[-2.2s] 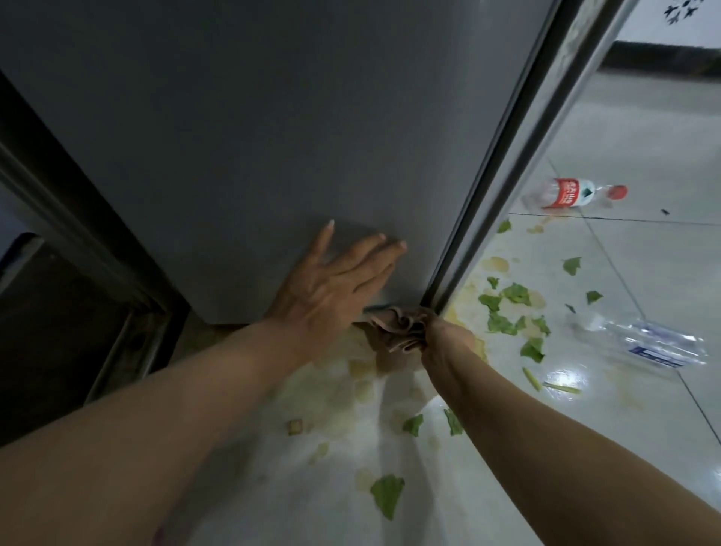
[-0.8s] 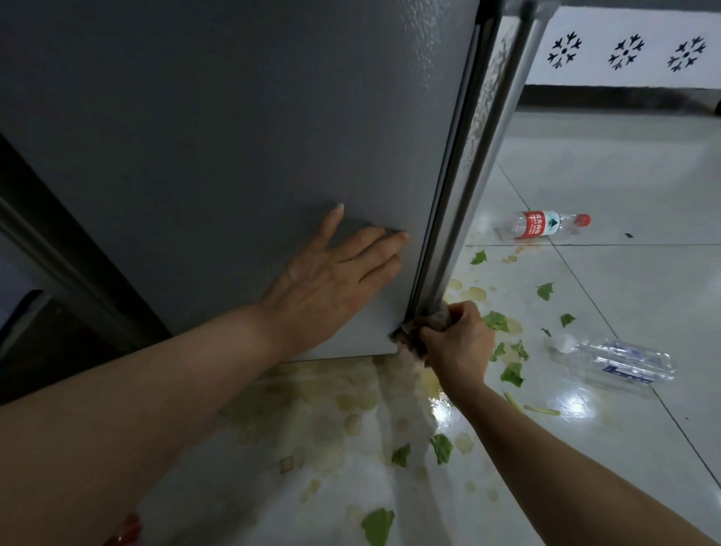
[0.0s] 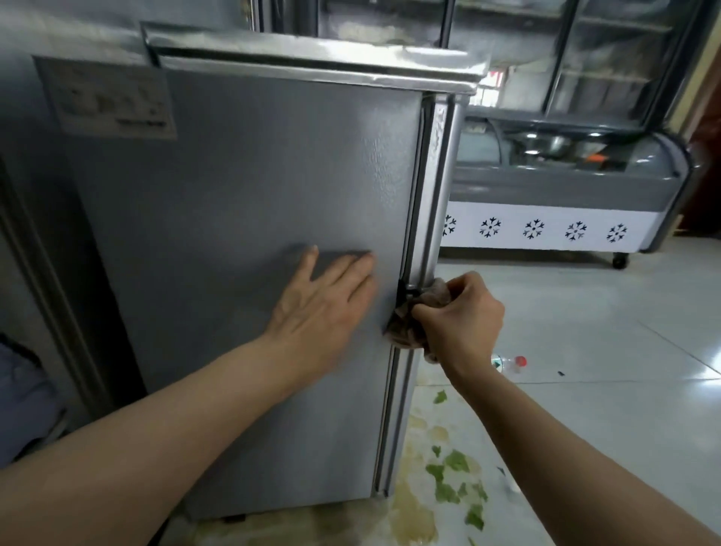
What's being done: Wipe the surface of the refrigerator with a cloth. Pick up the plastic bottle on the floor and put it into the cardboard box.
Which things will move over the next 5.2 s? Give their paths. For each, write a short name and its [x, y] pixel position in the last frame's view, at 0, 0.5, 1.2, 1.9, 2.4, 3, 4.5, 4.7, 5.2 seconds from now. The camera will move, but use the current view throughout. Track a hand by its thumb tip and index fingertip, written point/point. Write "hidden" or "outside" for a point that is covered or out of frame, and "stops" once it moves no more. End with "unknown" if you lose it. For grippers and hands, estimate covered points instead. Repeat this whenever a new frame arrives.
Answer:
brown cloth: [415, 315] [423, 236] [443, 70] outside outside outside outside hidden hidden
left hand: [343, 311]/[378, 262] [339, 170]/[374, 92] [346, 140]/[363, 108] outside outside outside unknown
right hand: [419, 302]/[443, 290] [428, 226]/[456, 211] [449, 122]/[477, 105] outside outside [428, 17]/[424, 4] unknown

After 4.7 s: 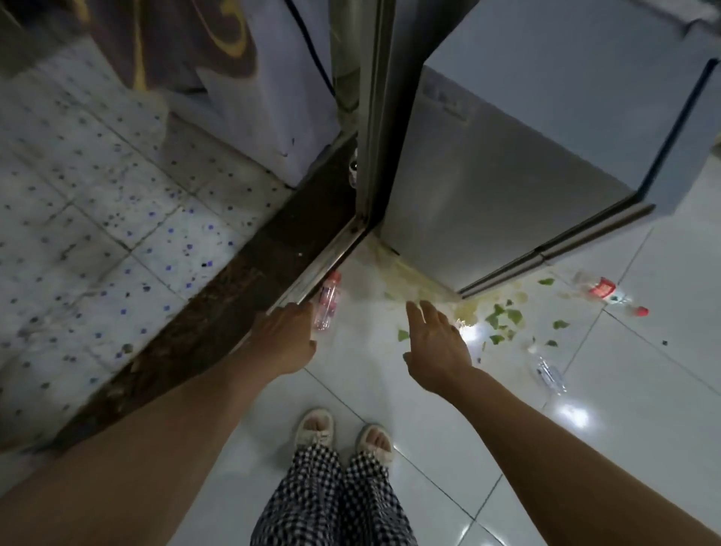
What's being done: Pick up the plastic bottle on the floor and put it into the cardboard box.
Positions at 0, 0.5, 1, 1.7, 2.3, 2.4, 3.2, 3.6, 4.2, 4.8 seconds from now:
pink-label plastic bottle: [327, 302] [327, 302] [337, 305] [429, 339] [586, 389] [599, 390] [558, 345] [604, 336] [671, 323] [614, 310]
clear bottle with blue label: [549, 374] [549, 374] [549, 374] [549, 374] [549, 374] [549, 374] [541, 368] [615, 371] [698, 340] [644, 323]
left hand: [317, 335]/[310, 304] [331, 326]/[321, 309] [333, 321]/[315, 302] [406, 358]/[392, 332] [535, 394]/[516, 366] [548, 396]/[530, 369] [532, 356]/[520, 335] [580, 351]/[559, 331] [660, 338]/[628, 329] [619, 316]/[584, 318]
right hand: [408, 353]/[411, 298] [374, 340]/[381, 308] [366, 342]/[376, 316] [444, 399]/[464, 373] [606, 451]/[620, 432] [617, 449]/[625, 430] [550, 383]/[561, 372] [609, 384]/[627, 385] [698, 349]/[712, 355] [648, 329]/[660, 334]

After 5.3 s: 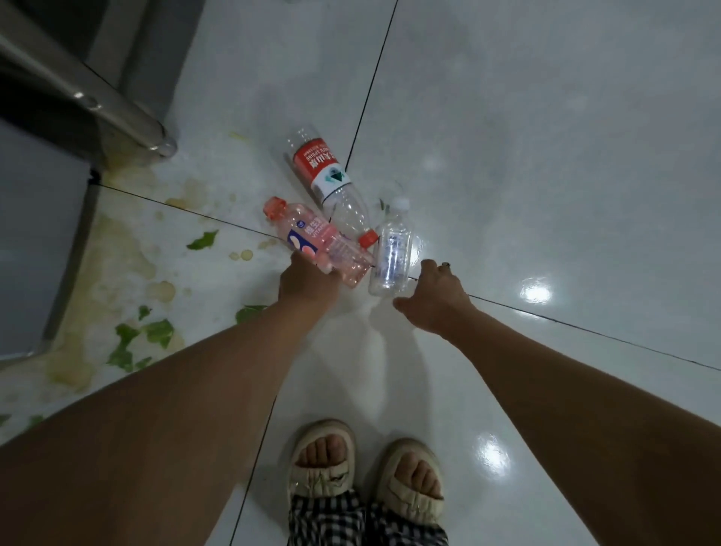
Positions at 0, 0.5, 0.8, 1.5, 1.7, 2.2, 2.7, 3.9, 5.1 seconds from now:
pink-label plastic bottle: [319, 241] [322, 217] stops
red-and-white-label water bottle: [329, 184] [329, 184] [329, 184] [329, 184] [329, 184] [329, 184] [329, 184] [316, 182] [284, 128]
clear bottle with blue label: outside outside outside outside outside outside outside [329, 82] outside
left hand: [337, 265]/[307, 256] [331, 198]/[298, 139] unknown
right hand: [393, 298]/[421, 271] [428, 240]/[462, 159] unknown

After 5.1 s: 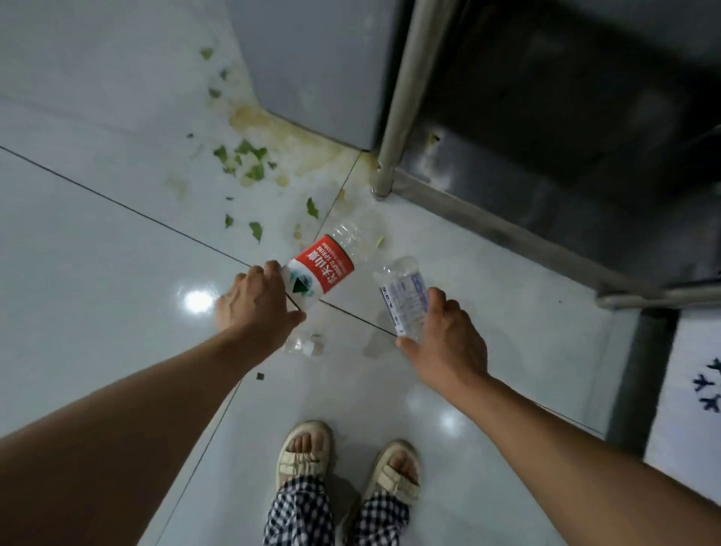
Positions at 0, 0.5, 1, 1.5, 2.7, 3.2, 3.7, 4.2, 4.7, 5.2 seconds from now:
red-and-white-label water bottle: [318, 270] [432, 116] hidden hidden hidden hidden hidden hidden hidden hidden
clear bottle with blue label: [407, 299] outside hidden hidden hidden hidden hidden hidden hidden hidden
left hand: [302, 310]/[278, 272] [351, 306]/[248, 131] unknown
right hand: [397, 330]/[429, 288] outside unknown

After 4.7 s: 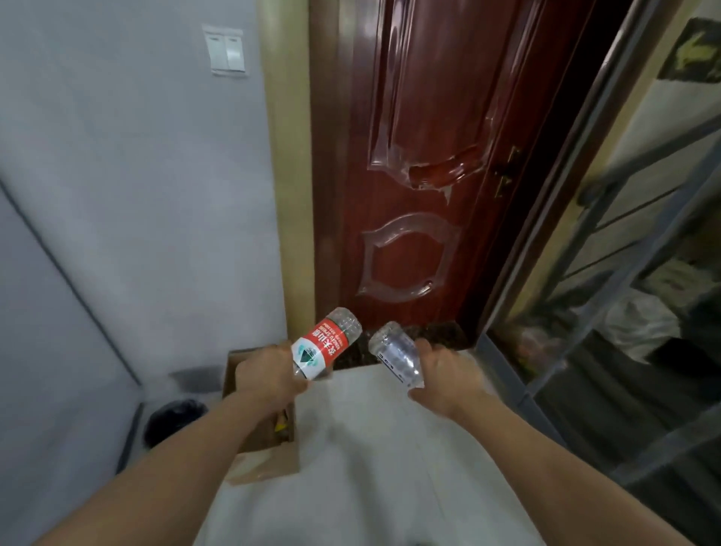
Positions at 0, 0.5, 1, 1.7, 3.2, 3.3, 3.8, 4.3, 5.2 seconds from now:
red-and-white-label water bottle: [319, 347] [293, 316] [225, 326] [241, 373] [250, 425] [250, 425] [250, 425] hidden hidden
clear bottle with blue label: [399, 355] [362, 291] [279, 289] [247, 335] [265, 413] [265, 413] [265, 413] hidden hidden
left hand: [314, 377]/[292, 348] [305, 337]/[276, 325] [244, 337]/[211, 340] [260, 371]/[242, 390] [251, 401]/[234, 408] [244, 398]/[226, 403] [214, 366]/[185, 372] [179, 332]/[132, 342] unknown
right hand: [408, 384]/[418, 344] [376, 304]/[370, 282] [294, 296]/[282, 279] [260, 334]/[244, 329] [264, 383]/[247, 384] [260, 376]/[241, 378] [231, 337]/[201, 336] [178, 293]/[133, 295] outside

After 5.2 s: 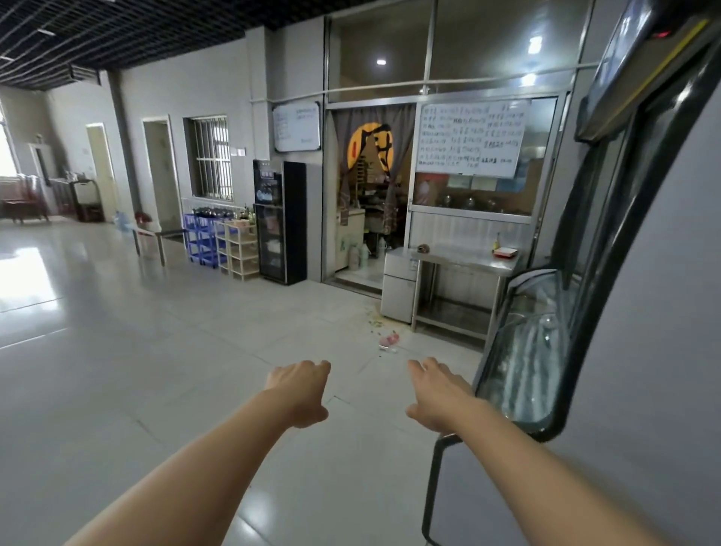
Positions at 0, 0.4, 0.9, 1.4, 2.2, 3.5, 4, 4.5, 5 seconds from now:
left hand: [328, 402]/[325, 367] [284, 349]/[286, 324] [291, 282]/[292, 268] [306, 246]/[308, 237] [340, 238]/[342, 232] [380, 259]/[384, 258] [387, 283]/[391, 284] [386, 322]/[388, 323] [390, 342]/[389, 338]
right hand: [409, 401]/[411, 368] [346, 344]/[353, 321] [338, 284]/[342, 271] [340, 252]/[347, 243] [364, 239]/[369, 233] [394, 262]/[402, 261] [394, 286]/[400, 289] [386, 326]/[392, 331] [386, 344]/[389, 350]

